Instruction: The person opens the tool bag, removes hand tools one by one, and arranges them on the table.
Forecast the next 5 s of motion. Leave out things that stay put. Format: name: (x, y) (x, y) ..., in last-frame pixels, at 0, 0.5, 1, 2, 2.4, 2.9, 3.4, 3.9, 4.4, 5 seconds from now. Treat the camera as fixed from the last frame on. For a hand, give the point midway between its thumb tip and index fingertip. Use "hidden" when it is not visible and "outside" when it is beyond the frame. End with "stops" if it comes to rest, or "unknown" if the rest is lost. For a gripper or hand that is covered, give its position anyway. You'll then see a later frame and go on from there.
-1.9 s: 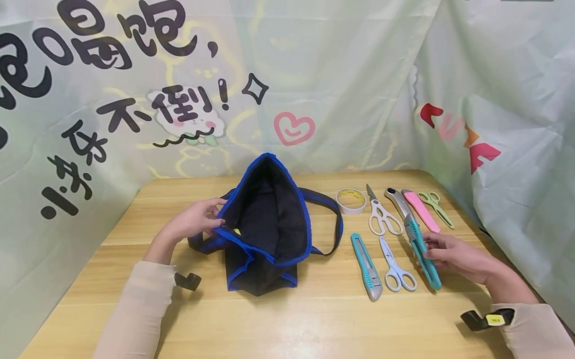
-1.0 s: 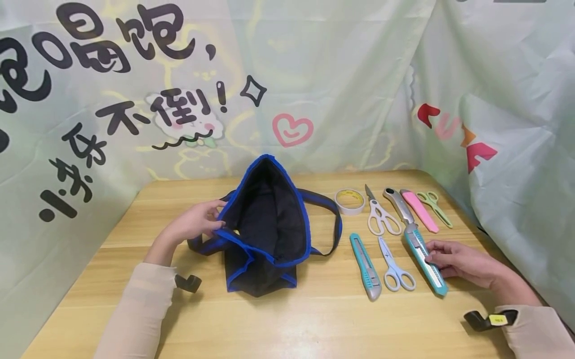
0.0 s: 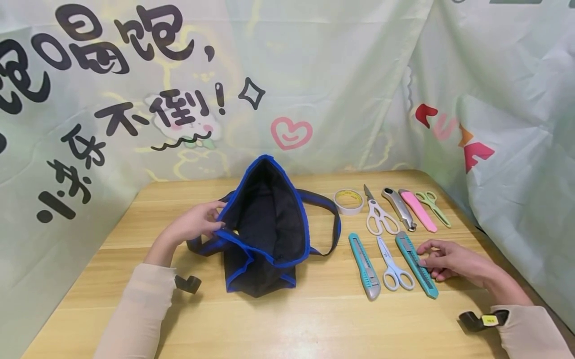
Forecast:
yellow glue stick: (235, 232) (235, 232) (235, 232) (235, 232) (235, 232) hidden hidden hidden (256, 229) (276, 199)
right hand: (426, 260) (426, 247) (392, 221) (280, 212) (247, 220) (242, 233) (244, 238) (245, 239) (268, 225) (289, 203)

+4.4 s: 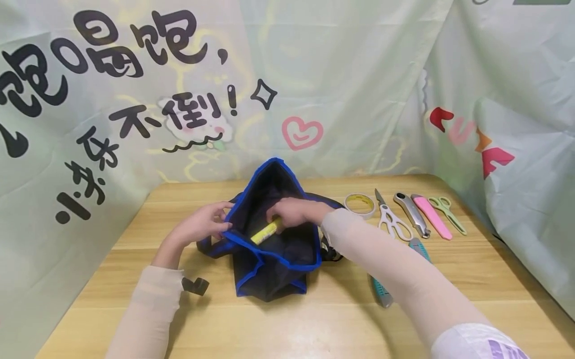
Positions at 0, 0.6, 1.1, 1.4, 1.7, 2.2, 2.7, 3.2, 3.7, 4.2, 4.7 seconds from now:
yellow glue stick: (265, 232) (286, 203) (322, 205) (356, 203) (382, 213) (416, 231) (441, 249) (453, 260) (451, 264) (449, 264) (447, 264)
right hand: (278, 229) (300, 206) (331, 200) (364, 193) (389, 198) (416, 216) (439, 232) (448, 244) (447, 248) (449, 246) (449, 243)

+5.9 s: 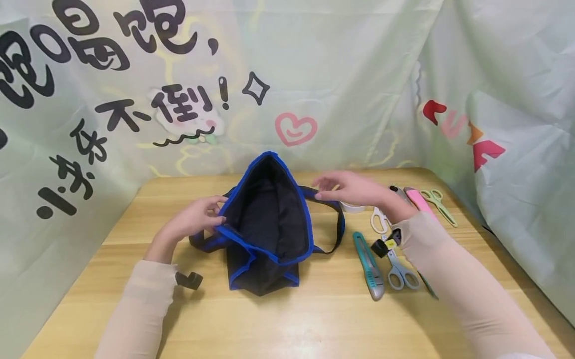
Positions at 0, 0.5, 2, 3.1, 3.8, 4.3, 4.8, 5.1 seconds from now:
black and red utility knife: hidden hidden hidden hidden hidden (281, 229) (282, 222) (278, 209)
left hand: (231, 211) (232, 212) (231, 212) (219, 207) (223, 209) (227, 210) stops
right hand: (319, 192) (275, 206) unknown

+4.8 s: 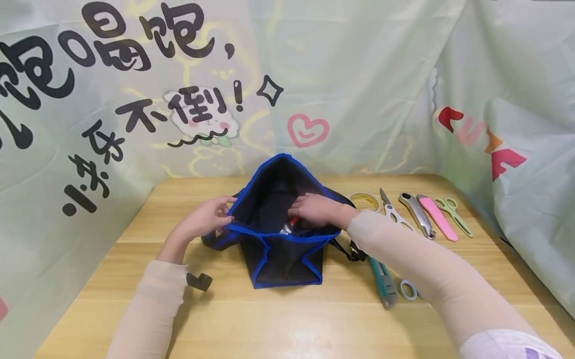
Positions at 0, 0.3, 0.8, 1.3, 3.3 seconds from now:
black and red utility knife: (291, 224) (288, 210) (300, 184) (337, 176) hidden
right hand: (299, 221) (294, 215) (303, 188) (340, 173) unknown

